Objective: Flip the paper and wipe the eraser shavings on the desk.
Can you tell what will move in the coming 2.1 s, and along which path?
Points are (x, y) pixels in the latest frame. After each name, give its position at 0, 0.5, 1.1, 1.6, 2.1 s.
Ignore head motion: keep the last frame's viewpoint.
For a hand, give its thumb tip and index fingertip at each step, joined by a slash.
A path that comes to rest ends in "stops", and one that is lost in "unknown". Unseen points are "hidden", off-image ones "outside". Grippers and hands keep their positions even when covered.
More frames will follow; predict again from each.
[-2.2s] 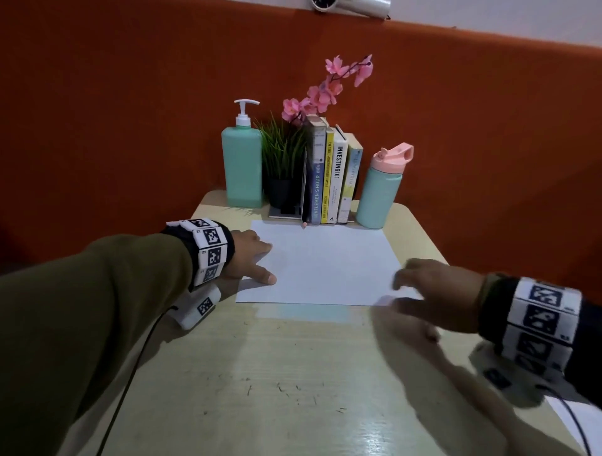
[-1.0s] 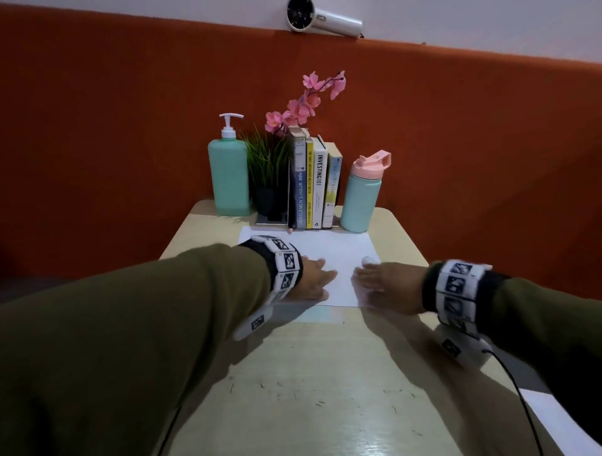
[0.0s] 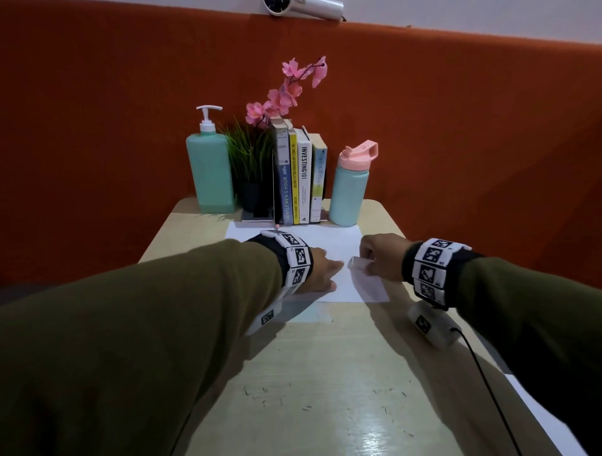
right hand: (364, 267)/(367, 261) (357, 272)/(362, 272) (353, 283)/(350, 283) (354, 258)/(355, 258) (359, 258)/(347, 246)

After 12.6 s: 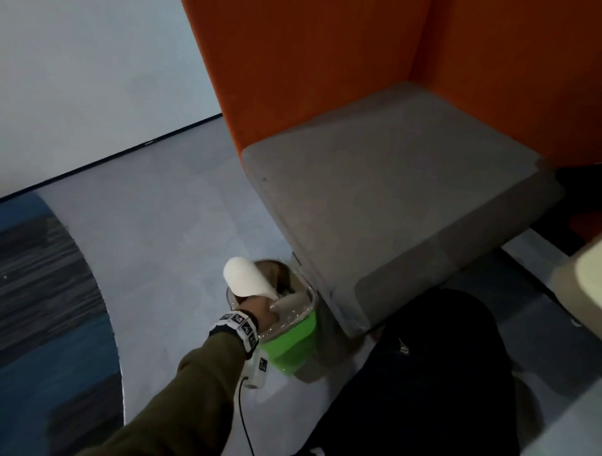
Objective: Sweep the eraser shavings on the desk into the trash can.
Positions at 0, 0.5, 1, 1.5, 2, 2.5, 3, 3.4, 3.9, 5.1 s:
green trash can with white swing lid: hidden hidden hidden (502, 307) (511, 315) (508, 312) (501, 311) (501, 316) (498, 314) hidden

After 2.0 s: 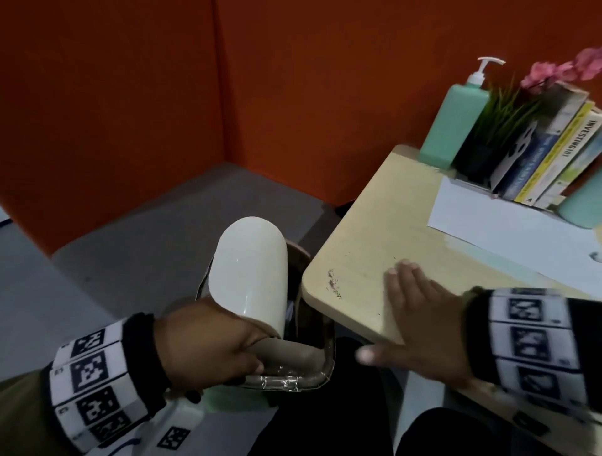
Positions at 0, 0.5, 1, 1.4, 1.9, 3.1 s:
right hand: (357, 348)/(386, 268) (348, 290)/(384, 241) (354, 362)/(394, 280) (334, 338)/(367, 246) (322, 288)/(345, 222) unknown

